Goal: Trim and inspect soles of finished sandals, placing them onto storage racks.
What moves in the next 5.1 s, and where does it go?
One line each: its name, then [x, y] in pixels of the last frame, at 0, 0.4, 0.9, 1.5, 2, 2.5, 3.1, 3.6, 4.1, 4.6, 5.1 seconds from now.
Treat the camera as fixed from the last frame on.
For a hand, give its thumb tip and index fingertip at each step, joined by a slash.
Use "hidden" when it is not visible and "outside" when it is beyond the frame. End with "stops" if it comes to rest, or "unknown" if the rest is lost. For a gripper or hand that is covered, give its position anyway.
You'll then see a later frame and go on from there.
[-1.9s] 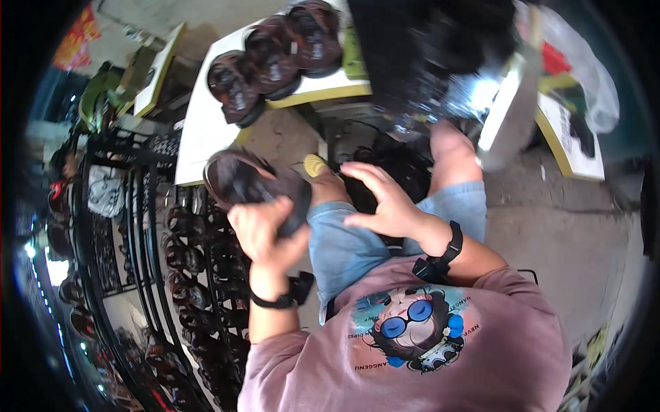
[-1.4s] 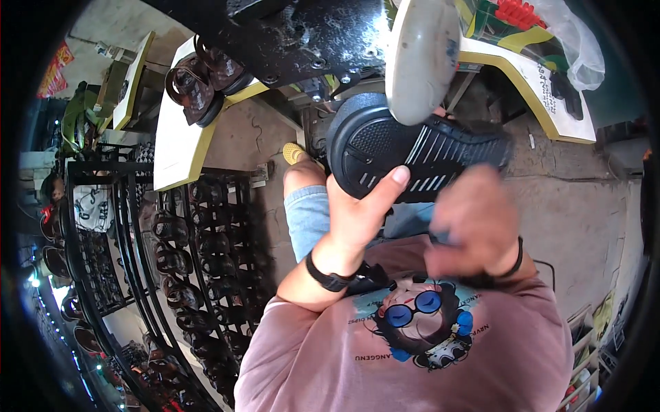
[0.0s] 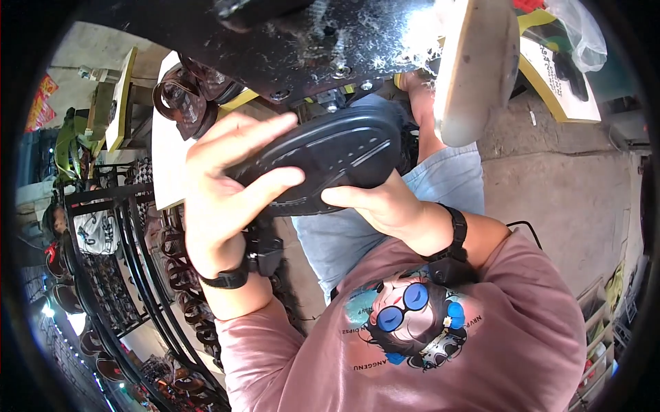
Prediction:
brown sandal with black sole: [320, 163] [357, 166] [371, 154] [377, 150] [344, 155] [360, 154] [325, 186] [157, 159] stops
brown sandal with black sole: [185, 103] [185, 103] [185, 103] [185, 103] [185, 103] [185, 103] [185, 103] [185, 103] [328, 217] [420, 145] [367, 151]
left hand: [303, 182]/[289, 118] [339, 192]/[310, 151] [365, 177]/[340, 132] [259, 196]/[276, 155] [343, 167]/[325, 132] [334, 172]/[326, 146] [252, 186]/[239, 162] [207, 140]/[188, 123] [353, 266]/[326, 165] [411, 166]/[397, 135] [308, 194]/[289, 151]
right hand: [329, 196]/[316, 147] [358, 157]/[373, 128] [345, 146]/[387, 60] [399, 176]/[392, 142] [315, 200]/[307, 157] [384, 189]/[397, 120] [381, 176]/[386, 130] [369, 168]/[361, 137] [363, 258]/[347, 185] [471, 246]/[426, 217] [466, 174]/[444, 130]

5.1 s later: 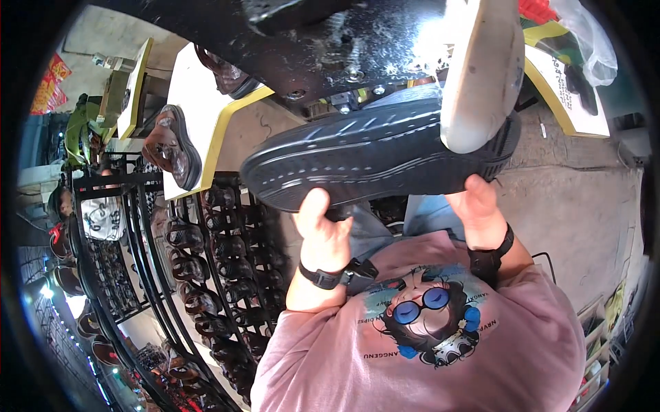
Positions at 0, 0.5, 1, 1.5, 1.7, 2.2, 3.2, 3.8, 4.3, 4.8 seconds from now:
brown sandal with black sole: [376, 154] [335, 170] [354, 165] [386, 154] [373, 150] [390, 153] [338, 158] [367, 157] [349, 174] [190, 101]
left hand: [316, 193]/[301, 150] [177, 215]/[168, 160] [324, 202]/[299, 159] [402, 199]/[391, 146] [386, 185]/[370, 136] [316, 183]/[317, 139] [226, 136]/[213, 127] [335, 166]/[338, 143] [279, 154]/[277, 131] [223, 133]/[218, 119]
right hand: [472, 182]/[453, 138] [379, 193]/[370, 152] [373, 190]/[377, 139] [390, 158]/[383, 95] [373, 155]/[386, 75] [450, 182]/[439, 136] [336, 196]/[324, 167] [382, 186]/[399, 125] [372, 170]/[388, 127] [391, 142]/[392, 120]

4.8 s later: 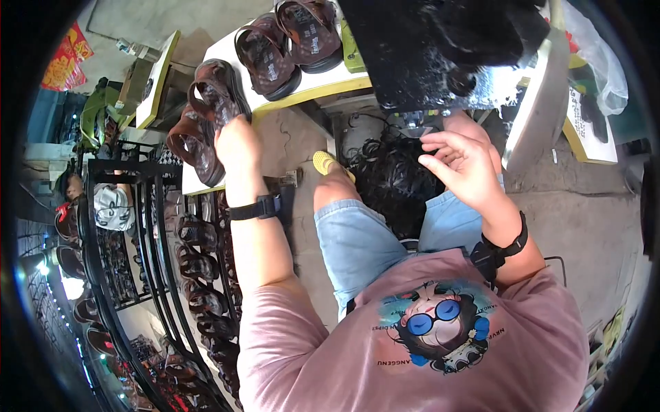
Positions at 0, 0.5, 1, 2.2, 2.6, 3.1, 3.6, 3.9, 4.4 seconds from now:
brown sandal with black sole: [267, 58] [307, 158] [472, 199] [378, 171] [390, 173] [426, 177] [441, 175] [447, 177] [400, 176]
left hand: [250, 135]/[245, 120] [342, 220]/[336, 212] [453, 204]/[442, 162] [187, 177]/[183, 137] [364, 185]/[348, 139] [414, 201]/[391, 149] [397, 203]/[373, 160] [345, 206]/[349, 169] [237, 155]/[222, 140]
right hand: [423, 159]/[426, 139] [389, 202]/[393, 151] [487, 217]/[526, 190] [408, 207]/[402, 164] [375, 207]/[377, 162] [411, 169]/[440, 121] [420, 266]/[432, 247] [482, 198]/[474, 160] [387, 207]/[381, 177]

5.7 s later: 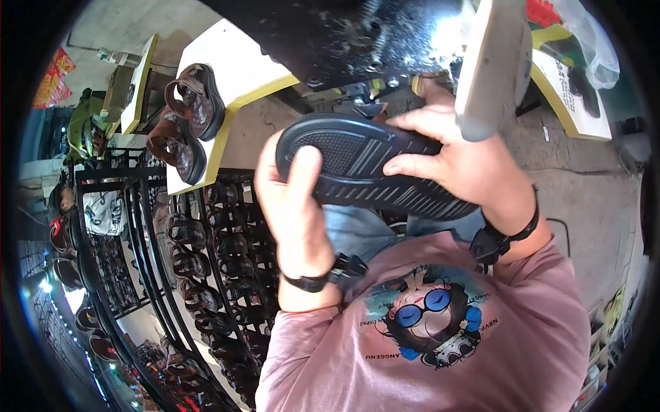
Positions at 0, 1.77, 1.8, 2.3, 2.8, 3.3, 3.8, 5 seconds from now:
brown sandal with black sole: [373, 165] [224, 70] stops
brown sandal with black sole: hidden [464, 149] [464, 148] [409, 143] [357, 158] [372, 152] [403, 149] [365, 146]
left hand: [311, 150]/[296, 128] [444, 164]/[438, 138] [443, 160]/[434, 133] [327, 184]/[334, 138] [188, 198]/[165, 151] [332, 192]/[304, 154] [409, 193]/[393, 139] [219, 174]/[241, 131]
right hand: [392, 164]/[397, 114] [491, 283]/[449, 240] [488, 269]/[448, 226] [496, 184]/[485, 136] [400, 192]/[398, 138] [388, 181]/[394, 158] [407, 136]/[406, 86] [392, 185]/[376, 145]

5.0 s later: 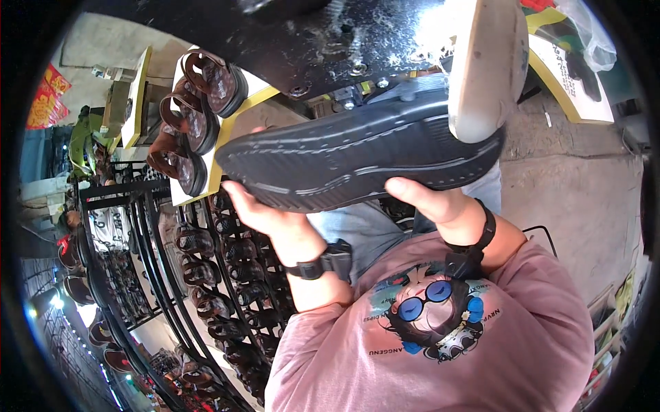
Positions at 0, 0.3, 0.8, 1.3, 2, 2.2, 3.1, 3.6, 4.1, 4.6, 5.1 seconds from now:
brown sandal with black sole: [177, 161] [177, 161] [177, 161] [177, 161] [177, 161] [179, 152] [165, 319] [155, 313] stops
brown sandal with black sole: [191, 116] [191, 116] [191, 116] [191, 116] [191, 116] [201, 110] [165, 286] [147, 284] stops
brown sandal with black sole: [217, 83] [217, 83] [217, 83] [217, 83] [217, 83] [220, 75] [149, 250] [139, 253] stops
brown sandal with black sole: [361, 149] [365, 143] [380, 148] [381, 151] [224, 62] [256, 47] [138, 216] [133, 221] stops
brown wide-strap sandal with black sole: hidden hidden hidden hidden hidden hidden hidden [198, 330] [218, 306] [185, 260] [175, 165]
brown wide-strap sandal with black sole: hidden hidden hidden hidden hidden hidden hidden [201, 313] [234, 280] [211, 219] [199, 114]
brown wide-strap sandal with black sole: hidden hidden hidden hidden hidden hidden hidden [197, 280] [233, 245] [274, 128] [224, 80]
brown wide-strap sandal with black sole: hidden hidden hidden hidden hidden hidden hidden [193, 247] [215, 215] [302, 85] [250, 45]
left hand: [220, 186]/[239, 141] [354, 146]/[325, 127] [344, 169]/[343, 145] [312, 164]/[309, 127] [194, 138]/[184, 139] [189, 125]/[180, 128] [165, 287]/[161, 294] [220, 287]/[205, 293] [229, 288]/[224, 286] [241, 229]/[220, 221] [217, 182]/[200, 167]
right hand: [392, 186]/[374, 147] [345, 192]/[335, 156] [388, 189]/[406, 132] [384, 161]/[404, 104] [263, 122]/[263, 81] [226, 62]/[258, 28] [147, 234]/[137, 217] [221, 264]/[206, 259] [215, 236]/[216, 226] [298, 153]/[299, 139] [275, 133]/[252, 100]

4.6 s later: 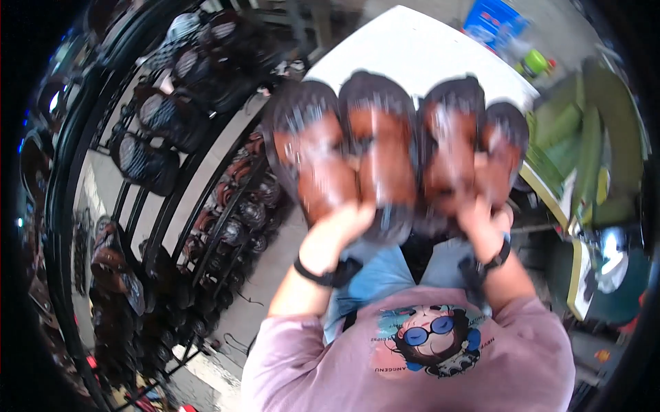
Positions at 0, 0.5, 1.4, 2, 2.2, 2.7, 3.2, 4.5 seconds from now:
brown wide-strap sandal with black sole: [309, 154] [412, 81] [594, 285] [575, 262] [568, 252] [579, 259] [578, 269] [571, 257]
brown wide-strap sandal with black sole: [378, 154] [442, 77] stops
brown wide-strap sandal with black sole: [450, 149] [484, 94] stops
brown wide-strap sandal with black sole: [500, 157] [525, 113] hidden hidden hidden hidden hidden hidden
left hand: [370, 188]/[357, 159] [381, 126]/[391, 101] [556, 277]/[559, 260] [517, 233]/[518, 201] [499, 191]/[498, 161] [537, 239]/[547, 212] [524, 261]/[527, 231] [539, 183]/[523, 155]
right hand: [437, 179]/[441, 170] [471, 163]/[493, 134] [525, 338]/[511, 317] [546, 289]/[551, 258] [535, 277]/[543, 249] [525, 261]/[534, 231] [552, 252]/[560, 237] [523, 256]/[526, 241]

